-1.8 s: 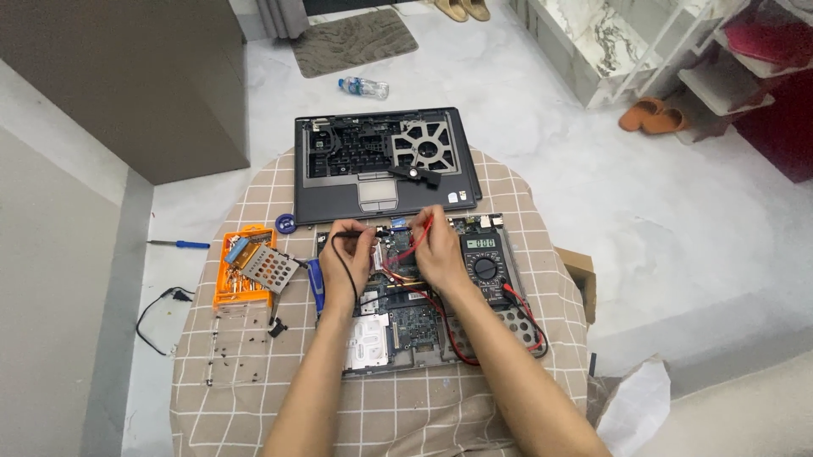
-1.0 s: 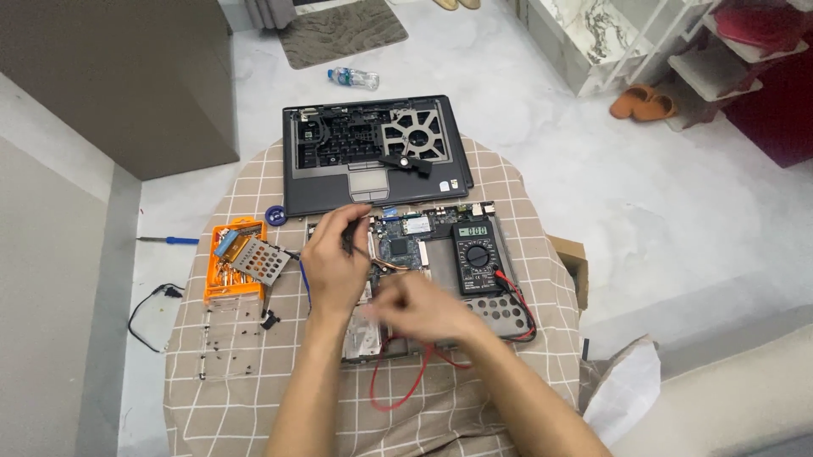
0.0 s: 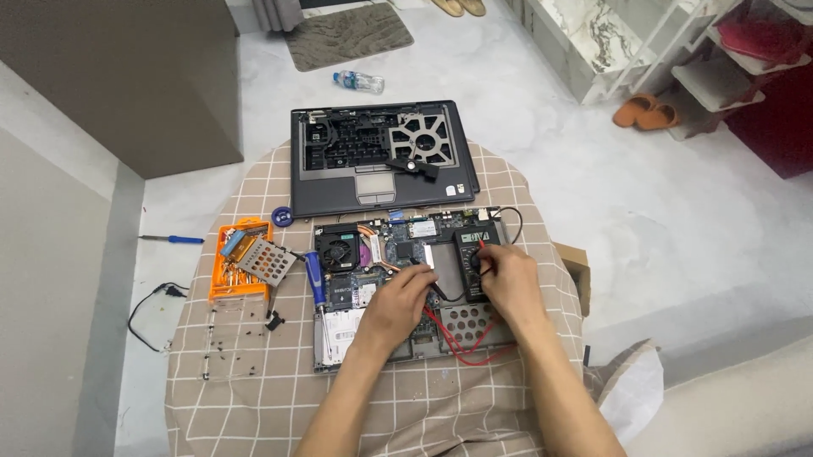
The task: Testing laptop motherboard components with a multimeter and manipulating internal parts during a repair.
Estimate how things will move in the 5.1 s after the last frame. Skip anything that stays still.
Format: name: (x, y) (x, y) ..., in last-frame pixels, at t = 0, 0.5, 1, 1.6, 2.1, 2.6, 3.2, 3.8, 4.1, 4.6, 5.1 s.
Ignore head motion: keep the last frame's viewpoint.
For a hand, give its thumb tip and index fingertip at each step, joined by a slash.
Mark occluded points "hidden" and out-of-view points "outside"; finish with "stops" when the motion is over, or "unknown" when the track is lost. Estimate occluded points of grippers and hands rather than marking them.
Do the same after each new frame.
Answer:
black digital multimeter: (476, 261) (477, 243) (675, 172) (590, 276) (585, 280) (577, 287) stops
red test probe with lead: (484, 250) (490, 232) hidden hidden hidden hidden hidden hidden hidden hidden hidden
black test probe with lead: (436, 287) (449, 282) (622, 195) hidden hidden hidden hidden hidden hidden hidden hidden
blue-handled screwdriver: (315, 279) (315, 279) (315, 279) (315, 279) (309, 273) (285, 294) (327, 245) (338, 247) (340, 245) (350, 244) (354, 255)
left hand: (426, 287)/(436, 279) (442, 292)/(446, 273) (441, 292)/(443, 270) (375, 302)/(378, 286) (313, 275)/(299, 260) (290, 281)/(256, 256) (342, 247)/(329, 230) (353, 251)/(343, 234) (352, 250)/(345, 232) (348, 250)/(363, 243) (352, 259)/(365, 256)
right hand: (482, 265)/(479, 258) (472, 280)/(489, 241) (682, 192)/(709, 160) (592, 267)/(596, 267) (528, 200)/(531, 188) (398, 392)/(387, 314) (370, 273)/(371, 251) (375, 271)/(375, 253) stops

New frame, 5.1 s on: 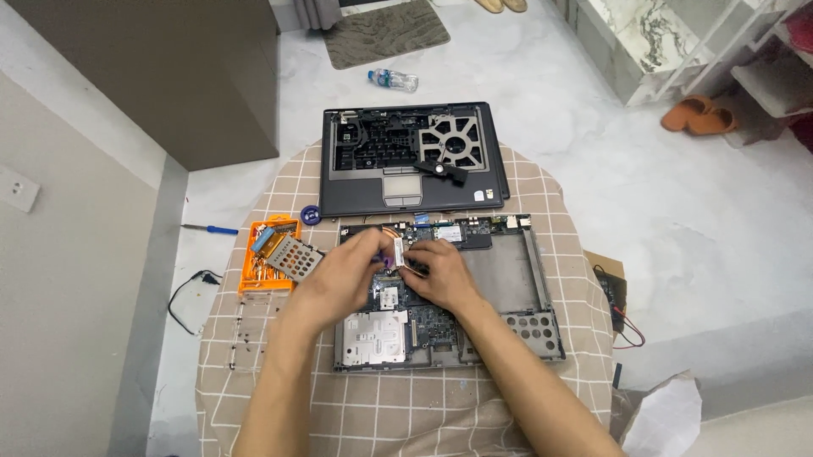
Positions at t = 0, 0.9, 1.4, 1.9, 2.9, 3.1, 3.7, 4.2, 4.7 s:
blue-handled screwdriver: (380, 258) (377, 231) (371, 225) (383, 229) (381, 239) (385, 240) (377, 246) stops
left hand: (378, 262)/(391, 260) (383, 242)/(384, 224) (394, 213)/(354, 226) (373, 234)/(389, 203) (364, 248)/(376, 233) (379, 231)/(365, 223) (376, 246)/(373, 235) (396, 209)/(353, 219) (366, 257)/(374, 237)
right hand: (405, 273)/(403, 257) (407, 271)/(407, 258) (398, 266)/(399, 244) (377, 237)/(380, 230) (383, 255)/(378, 243) (379, 259)/(381, 225) (411, 274)/(425, 252) (412, 267)/(420, 264) (409, 266)/(415, 261)

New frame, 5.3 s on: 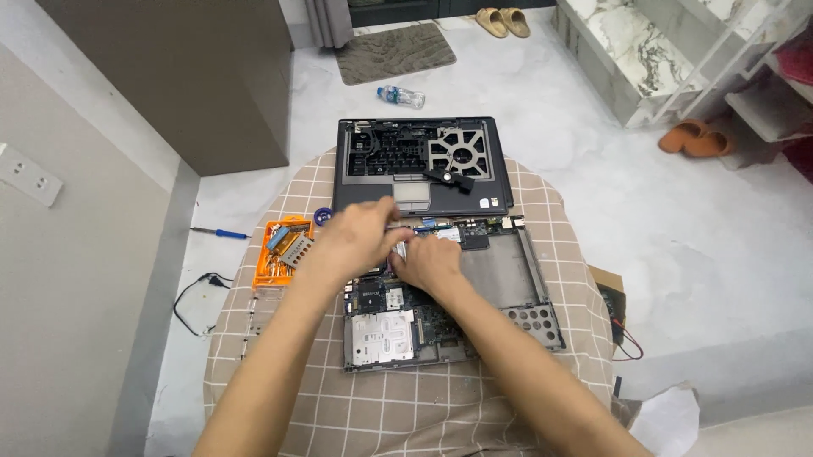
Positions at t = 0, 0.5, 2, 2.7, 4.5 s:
blue-handled screwdriver: (385, 236) (381, 227) (380, 194) (402, 197) (557, 362)
perforated metal card cage with ribbon cable: (295, 249) (295, 249) (295, 249) (298, 207) (368, 193)
left hand: (400, 238)/(387, 226) (393, 235)/(388, 219) (378, 221)/(368, 181) (336, 208)/(341, 209) unknown
right hand: (395, 256)/(421, 259) (401, 257)/(413, 257) (381, 216)/(384, 197) (392, 215)/(398, 205) (546, 360)/(543, 338)

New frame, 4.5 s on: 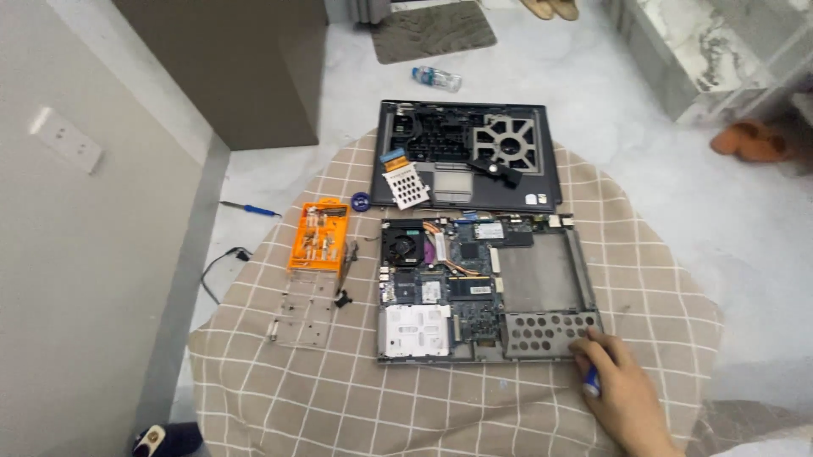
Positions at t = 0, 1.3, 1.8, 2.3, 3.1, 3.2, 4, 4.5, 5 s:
blue-handled screwdriver: (592, 377) (705, 261) (693, 269) (686, 248) (441, 262) (441, 258) (448, 254) hidden hidden
right hand: (579, 374)/(576, 350) (688, 266)/(684, 261) (683, 280)/(682, 268) (677, 233)/(680, 214) (490, 249)/(474, 244) (485, 255)/(471, 252) (480, 256)/(468, 256) (439, 259)/(451, 247) (442, 264)/(442, 253)

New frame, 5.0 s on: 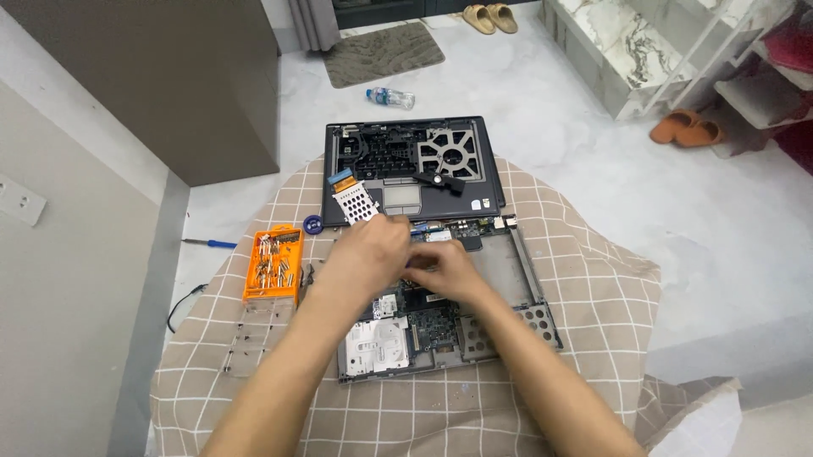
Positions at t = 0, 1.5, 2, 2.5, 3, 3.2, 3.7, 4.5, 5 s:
blue-handled screwdriver: hidden (409, 264) (399, 263) (389, 263) (378, 262) (369, 260) stops
left hand: (393, 253)/(394, 239) (396, 251)/(406, 243) (434, 254)/(389, 260) (402, 287)/(405, 265) (371, 264)/(378, 253) (362, 266)/(365, 249) (361, 267)/(366, 246) (361, 266)/(366, 248) (364, 267)/(363, 253)
right hand: (403, 273)/(403, 263) (417, 255)/(406, 253) (382, 246)/(383, 240) (381, 247)/(388, 245) (381, 263)/(399, 244) (381, 265)/(399, 242) (378, 262)/(401, 240) (379, 262)/(400, 246) (376, 266)/(397, 248)

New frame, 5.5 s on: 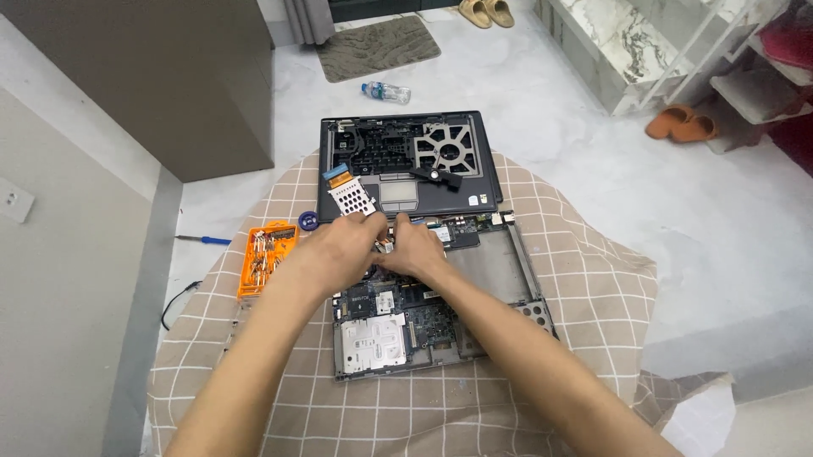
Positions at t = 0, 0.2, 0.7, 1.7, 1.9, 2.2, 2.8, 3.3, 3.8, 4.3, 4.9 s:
blue-handled screwdriver: (377, 246) (374, 252) (371, 254) (381, 255) (385, 242) (379, 236) (366, 225) (356, 217) (360, 216) (373, 209) (372, 194)
left hand: (369, 258)/(371, 239) (360, 257)/(372, 240) (343, 259)/(364, 239) (368, 256)/(383, 242) (381, 250)/(379, 232) (386, 240)/(361, 221) (383, 224)/(348, 230) (357, 198)/(336, 203) (360, 201)/(341, 205) (376, 216)/(377, 207) (384, 199)/(378, 180)
right hand: (374, 256)/(397, 239) (376, 256)/(398, 238) (382, 265)/(397, 243) (399, 281)/(404, 246) (396, 281)/(405, 246) (395, 280)/(406, 247) (399, 280)/(407, 249) (401, 281)/(407, 260) stops

